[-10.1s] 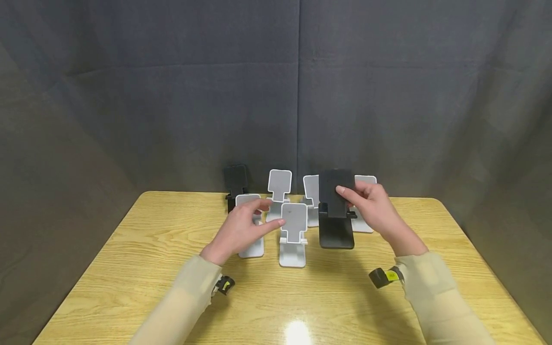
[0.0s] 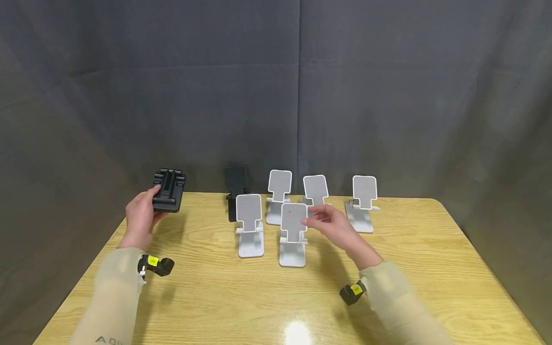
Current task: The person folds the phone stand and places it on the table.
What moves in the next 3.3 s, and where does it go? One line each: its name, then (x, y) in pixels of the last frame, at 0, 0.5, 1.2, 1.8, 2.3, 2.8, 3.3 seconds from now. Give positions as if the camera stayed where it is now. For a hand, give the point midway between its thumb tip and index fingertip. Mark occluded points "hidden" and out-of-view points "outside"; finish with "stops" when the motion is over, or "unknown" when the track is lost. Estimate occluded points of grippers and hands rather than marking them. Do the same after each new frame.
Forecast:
black phone stand: (168, 191) (146, 200) (141, 220) (135, 227) (138, 227) (139, 228) hidden
white phone stand: (293, 235) (293, 235) (293, 235) (294, 236) (298, 230) (302, 222) (302, 218)
left hand: (167, 187) (144, 197) (131, 217) (135, 226) (136, 228) (132, 227) (157, 189)
right hand: (306, 214) (301, 219) (299, 223) (298, 224) (303, 217) (307, 210) (306, 206)

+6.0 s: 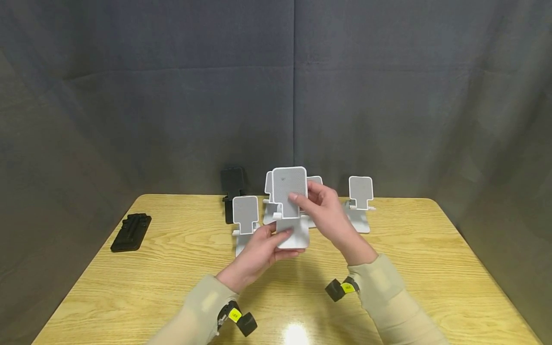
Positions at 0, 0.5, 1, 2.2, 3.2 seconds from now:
white phone stand: (291, 208) (294, 208) (294, 208) (297, 211) (300, 215)
left hand: (294, 223) (296, 225) (297, 224) (299, 227) (301, 232)
right hand: (291, 192) (297, 192) (293, 195) (295, 194) (309, 177)

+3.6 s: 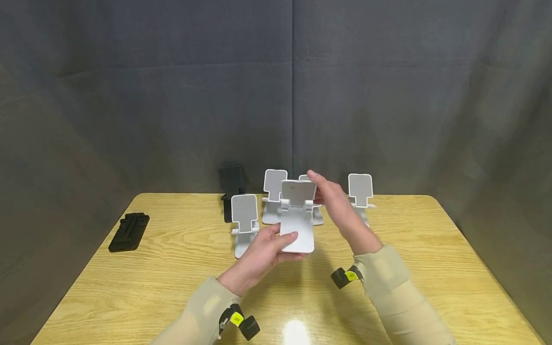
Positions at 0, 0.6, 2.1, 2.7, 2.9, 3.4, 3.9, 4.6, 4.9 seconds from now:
white phone stand: (298, 215) (283, 208) (282, 209) (279, 210) (278, 210) (257, 202) (210, 193) (174, 220) (168, 226)
left hand: (299, 229) (287, 211) (278, 205) (278, 209) (277, 208) (257, 199) (213, 190) (175, 213) (168, 219)
right hand: (306, 181) (296, 195) (289, 208) (286, 212) (285, 212) (289, 206) (310, 193) (363, 174) (371, 175)

